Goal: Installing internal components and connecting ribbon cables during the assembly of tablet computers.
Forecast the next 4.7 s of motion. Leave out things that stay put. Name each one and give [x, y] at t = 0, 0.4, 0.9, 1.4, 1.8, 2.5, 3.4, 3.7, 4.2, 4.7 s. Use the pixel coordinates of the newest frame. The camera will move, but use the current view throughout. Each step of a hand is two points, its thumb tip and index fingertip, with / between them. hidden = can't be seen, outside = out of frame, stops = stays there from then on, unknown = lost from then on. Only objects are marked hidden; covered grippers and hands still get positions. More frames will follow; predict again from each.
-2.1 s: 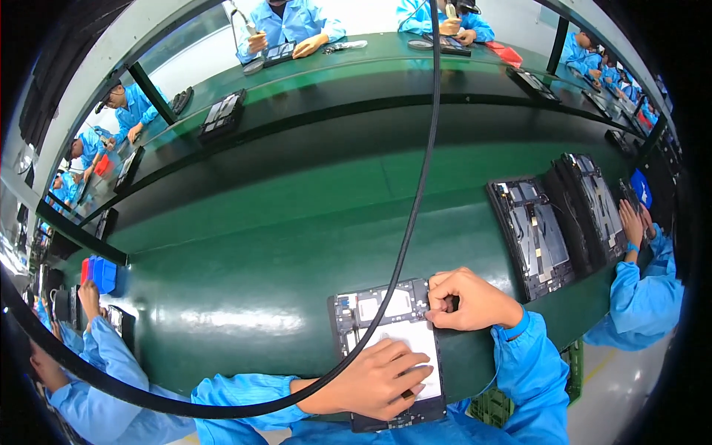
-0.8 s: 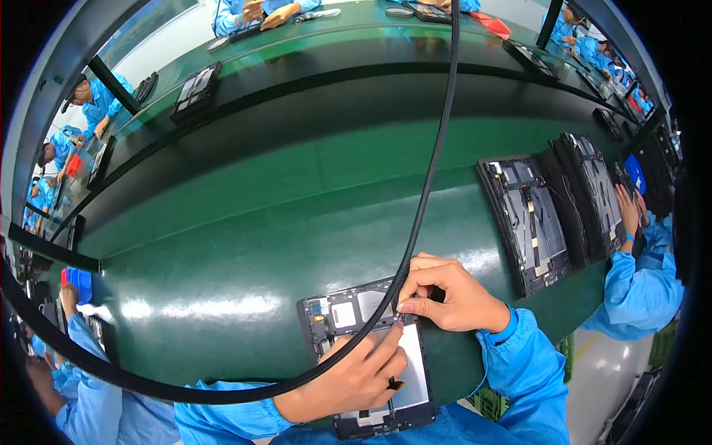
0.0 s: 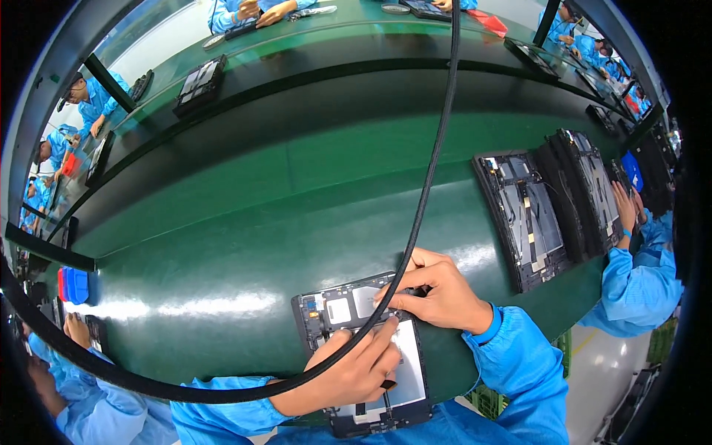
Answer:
left hand: [381, 371]/[386, 347] [380, 369]/[381, 350] [379, 356]/[372, 353] [377, 362]/[372, 354] [377, 362]/[373, 355] [376, 365]/[371, 359] [373, 362]/[370, 355] [375, 350]/[369, 352] [376, 357]/[368, 355] [383, 357]/[367, 355]
right hand: [384, 305]/[379, 294] [373, 306]/[369, 293] [386, 298]/[381, 292] [415, 310]/[415, 307] [415, 310]/[414, 308] [382, 303]/[376, 294] [372, 310]/[365, 296] [404, 311]/[365, 274] [413, 319]/[367, 265] [411, 318]/[369, 267]

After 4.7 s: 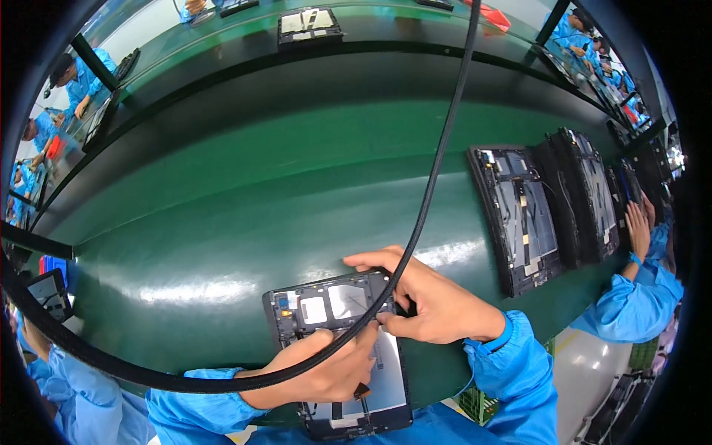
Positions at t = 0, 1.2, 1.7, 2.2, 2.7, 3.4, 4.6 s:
left hand: [362, 359]/[345, 357] [306, 412]/[293, 396] [313, 420]/[302, 398] [314, 422]/[306, 401] [311, 429]/[301, 400] [304, 404]/[291, 378] [303, 394]/[300, 369]
right hand: [393, 320]/[348, 262] [333, 385]/[320, 377] [337, 377]/[330, 372] [326, 358]/[312, 350] [322, 347]/[310, 340] [331, 354]/[315, 339] [303, 326]/[290, 321]

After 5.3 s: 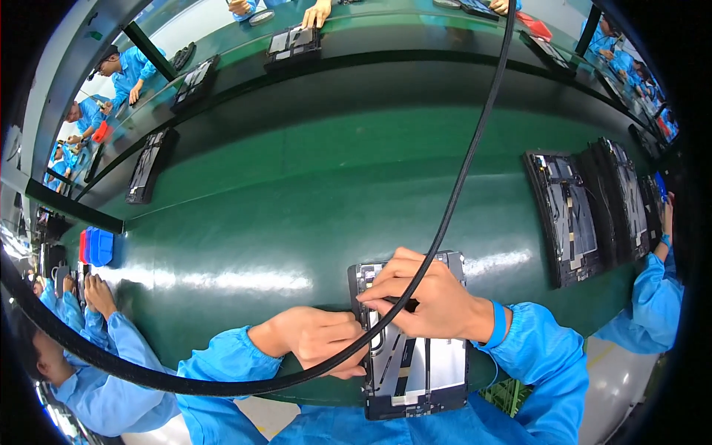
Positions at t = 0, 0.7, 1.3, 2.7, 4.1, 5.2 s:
open tablet assembly on black foam pad: [411, 335] [399, 326] [400, 323] [394, 329] [400, 353] [418, 339]
left hand: [367, 360]/[359, 339] [360, 388]/[358, 354] [361, 392]/[358, 358] [362, 340]/[370, 310] [364, 346]/[364, 330] [395, 424]/[427, 413]
right hand: [375, 304]/[364, 297] [377, 304]/[370, 297] [377, 305]/[372, 298] [389, 309]/[370, 288] [489, 283]/[489, 264] [551, 276]/[568, 249]

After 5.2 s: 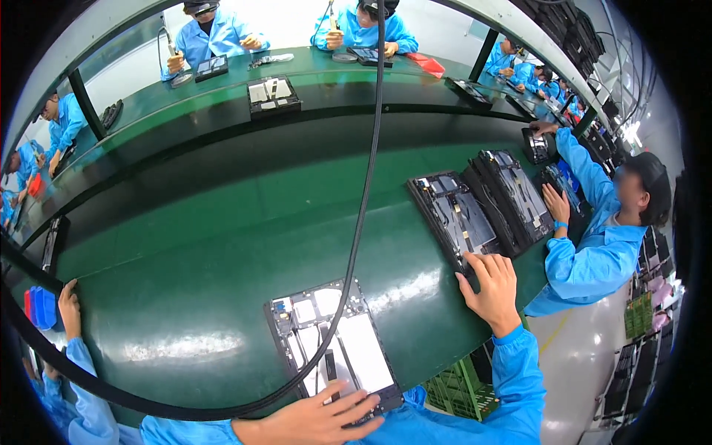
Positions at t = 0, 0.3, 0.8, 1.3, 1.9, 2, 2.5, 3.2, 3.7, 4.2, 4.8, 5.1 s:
open tablet assembly on black foam pad: [333, 350] [277, 264] [185, 185] [68, 344] stops
open tablet assembly on black foam pad: [456, 220] [457, 221] [455, 213] [338, 360] [329, 367] [329, 368] [327, 366] [328, 367] [325, 365] [329, 364] stops
left hand: [352, 441]/[379, 424] [290, 341]/[318, 323] [205, 247]/[213, 227] [280, 320]/[292, 294] [284, 355]/[290, 305] [285, 357]/[290, 305] [286, 362]/[295, 307] [287, 363]/[299, 307] [288, 357]/[288, 314] [279, 373]/[292, 364] [285, 384]/[274, 359] [289, 383]/[291, 371]
right hand: [457, 280]/[465, 252] [461, 269]/[468, 241] [467, 272]/[458, 248] [351, 435]/[327, 426] [315, 325]/[317, 315] [314, 325]/[317, 316] [320, 328]/[322, 320] [322, 334]/[326, 326] [333, 347]/[336, 338] [339, 351]/[336, 342] [322, 351]/[327, 344] [358, 335]/[361, 329]

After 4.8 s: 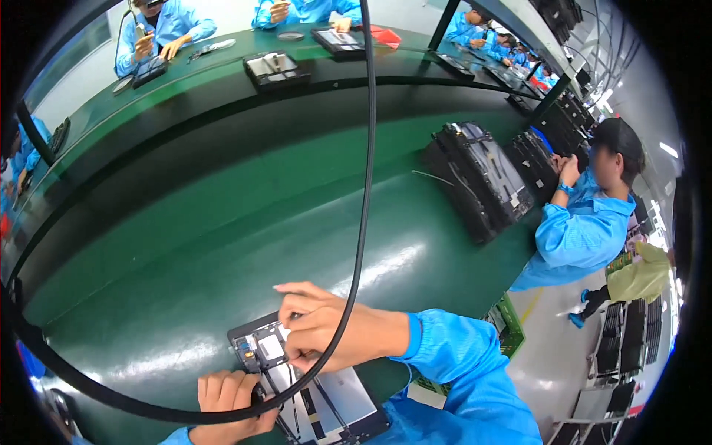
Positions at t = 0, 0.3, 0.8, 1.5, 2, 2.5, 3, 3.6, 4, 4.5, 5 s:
left hand: [270, 399]/[253, 377] [274, 398]/[273, 387] [307, 413]/[312, 389] [332, 402]/[340, 364] [345, 400]/[338, 367] [341, 396]/[339, 364] [335, 398]/[332, 366] [328, 396]/[323, 366] [328, 398]/[323, 370] [339, 400]/[327, 372] [338, 401]/[323, 376]
right hand: [299, 364]/[304, 357] [334, 344]/[337, 338] [347, 344]/[348, 337] [349, 342]/[352, 335] [339, 341]/[339, 333] [321, 346]/[325, 332] [312, 348]/[317, 333] [321, 342]/[282, 312] [326, 347]/[284, 319] [338, 346]/[293, 325] [338, 346]/[295, 321]

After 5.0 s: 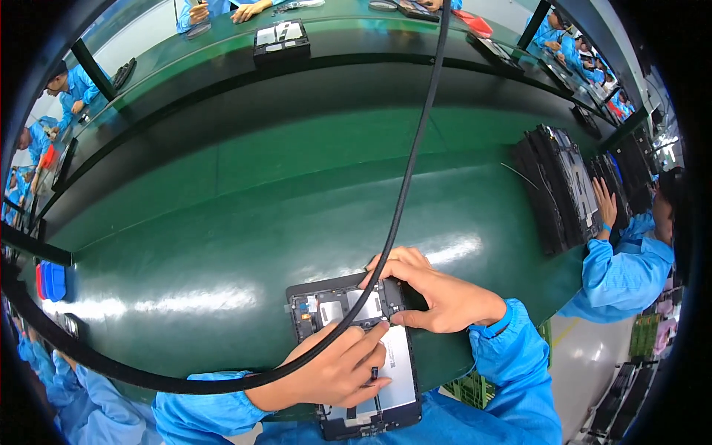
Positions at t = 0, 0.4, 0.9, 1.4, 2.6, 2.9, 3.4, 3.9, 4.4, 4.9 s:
left hand: [381, 379]/[375, 350] [332, 381]/[337, 354] [309, 403]/[318, 389] [314, 416]/[324, 403] [317, 421]/[320, 403] [316, 411]/[314, 392] [317, 401]/[313, 381] [317, 396]/[294, 374] [318, 385]/[299, 367] [307, 364]/[305, 344]
right hand: [398, 322]/[365, 287] [405, 317]/[368, 276] [345, 372]/[333, 367] [365, 367]/[343, 372] [337, 374]/[332, 370] [337, 360]/[338, 357] [343, 356]/[335, 348] [337, 345]/[322, 342] [321, 340]/[318, 336] [329, 331]/[315, 327]

